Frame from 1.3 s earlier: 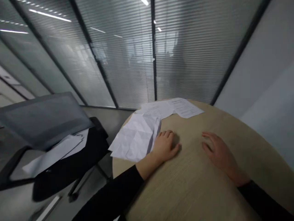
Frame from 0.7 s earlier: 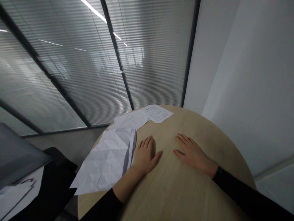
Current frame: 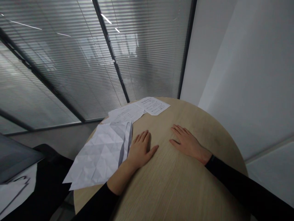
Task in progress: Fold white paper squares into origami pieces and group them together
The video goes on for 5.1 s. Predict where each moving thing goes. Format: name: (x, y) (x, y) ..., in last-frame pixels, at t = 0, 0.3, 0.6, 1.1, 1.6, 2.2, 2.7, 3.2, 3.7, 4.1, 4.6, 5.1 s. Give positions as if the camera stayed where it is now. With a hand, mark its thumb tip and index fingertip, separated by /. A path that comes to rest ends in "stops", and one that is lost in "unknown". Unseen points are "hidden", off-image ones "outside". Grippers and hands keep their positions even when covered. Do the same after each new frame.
creased white paper sheet: (101, 155) (101, 155) (101, 155) (101, 155) (97, 152) (140, 139) (161, 139) (163, 138) (164, 137) (164, 138) (164, 134) (162, 127)
left hand: (157, 146)/(151, 133) (160, 150)/(152, 133) (160, 150)/(152, 133) (144, 139)/(139, 128) (120, 144)/(119, 138) (150, 128)/(149, 128) (169, 133)/(169, 132) (151, 135)/(151, 132) (143, 136)/(152, 133) (145, 137)/(152, 134) (148, 142)/(153, 137) (148, 133)/(143, 138)
right hand: (171, 140)/(170, 128) (170, 141)/(170, 128) (170, 141)/(170, 129) (171, 134)/(171, 127) (171, 132)/(170, 126) (172, 128)/(169, 127) (172, 129)/(172, 124) (173, 129)/(172, 131) (178, 130)/(171, 129) (177, 133)/(172, 131) (179, 134)/(177, 134) (175, 128)/(182, 134)

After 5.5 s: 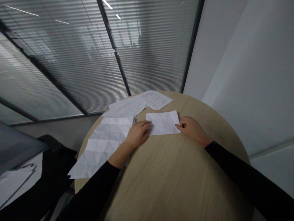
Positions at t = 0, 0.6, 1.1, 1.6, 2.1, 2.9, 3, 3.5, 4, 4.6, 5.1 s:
creased white paper sheet: (163, 123) (162, 124) (162, 124) (162, 125) (163, 128) (159, 119) (163, 122) (166, 133) (167, 133) (166, 131) (165, 131)
left hand: (150, 130)/(152, 127) (153, 133)/(154, 126) (152, 133)/(155, 124) (151, 133)/(155, 124) (161, 139)/(161, 132) (147, 117)/(147, 121) (151, 120)/(149, 124) (154, 135)/(161, 133) (158, 146)/(163, 133) (159, 146)/(162, 135) (158, 146)/(161, 142)
right hand: (176, 125)/(184, 130) (166, 133)/(160, 122) (165, 128)/(164, 118) (171, 126)/(169, 116) (173, 124)/(172, 122) (171, 124)/(171, 116) (170, 124)/(170, 118) (171, 128)/(167, 125) (171, 128)/(169, 125) (170, 129)/(167, 126) (171, 145)/(165, 130)

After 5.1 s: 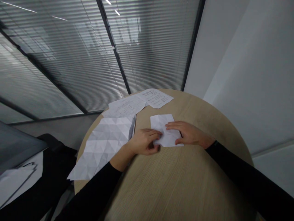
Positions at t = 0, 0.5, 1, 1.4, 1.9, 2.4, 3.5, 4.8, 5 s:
creased white paper sheet: (166, 131) (164, 126) (167, 128) (168, 129) (168, 129) (167, 128) (168, 136) (159, 145) (161, 143)
left hand: (158, 146)/(161, 142) (153, 127)/(151, 126) (156, 132)/(158, 126) (158, 134)/(158, 131) (160, 136)/(158, 132) (156, 133)/(158, 132) (159, 137)/(160, 132) (152, 125)/(149, 127) (154, 130)/(150, 130)
right hand: (172, 145)/(165, 130) (172, 129)/(173, 133) (172, 127)/(169, 116) (166, 138)/(161, 126) (175, 127)/(170, 119) (172, 130)/(166, 123) (170, 131)/(168, 125) (165, 142)/(164, 135) (169, 132)/(171, 132)

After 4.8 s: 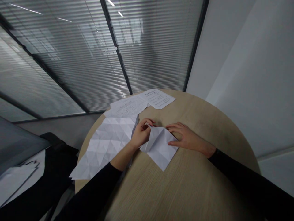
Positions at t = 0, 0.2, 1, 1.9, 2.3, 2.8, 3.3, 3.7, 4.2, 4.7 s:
creased white paper sheet: (161, 146) (163, 144) (171, 140) (168, 139) (166, 141) (166, 141) stops
left hand: (154, 125)/(152, 127) (157, 131)/(153, 131) (164, 143)/(168, 135) (159, 138)/(165, 132) (159, 139)/(164, 131) (159, 138)/(165, 127) (161, 139)/(166, 128) (161, 139)/(165, 128) (161, 139)/(165, 128) (162, 136)/(159, 126)
right hand: (167, 143)/(166, 135) (172, 133)/(174, 133) (175, 128)/(177, 119) (175, 129)/(173, 130) (177, 136)/(164, 130) (178, 138)/(165, 133) (174, 146)/(164, 133) (183, 155)/(174, 136) (175, 141)/(166, 133) (174, 137)/(165, 133)

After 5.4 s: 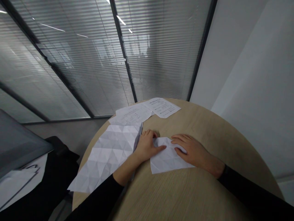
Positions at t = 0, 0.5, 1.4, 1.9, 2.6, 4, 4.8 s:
creased white paper sheet: (169, 156) (166, 153) (170, 153) (169, 153) (168, 152) (175, 147) (174, 146)
left hand: (165, 147)/(156, 139) (158, 141)/(157, 131) (165, 150)/(172, 140) (165, 150)/(170, 138) (156, 148)/(171, 141) (168, 151)/(168, 144) (170, 156)/(167, 136)
right hand: (176, 148)/(170, 144) (176, 149)/(169, 142) (176, 148)/(169, 144) (178, 153)/(164, 151) (181, 154)/(167, 152) (175, 149)/(172, 142) (174, 151)/(170, 142)

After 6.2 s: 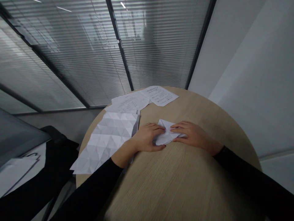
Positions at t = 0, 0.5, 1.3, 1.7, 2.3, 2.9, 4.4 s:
left hand: (165, 148)/(167, 134) (160, 136)/(161, 136) (158, 130)/(157, 129) (158, 131)/(159, 120) (154, 130)/(158, 128) (152, 131)/(157, 132) (154, 130)/(156, 118)
right hand: (173, 139)/(169, 133) (177, 130)/(173, 131) (176, 129)/(176, 124) (176, 130)/(177, 124) (183, 128)/(179, 128) (184, 128)/(181, 130) (181, 130)/(178, 120)

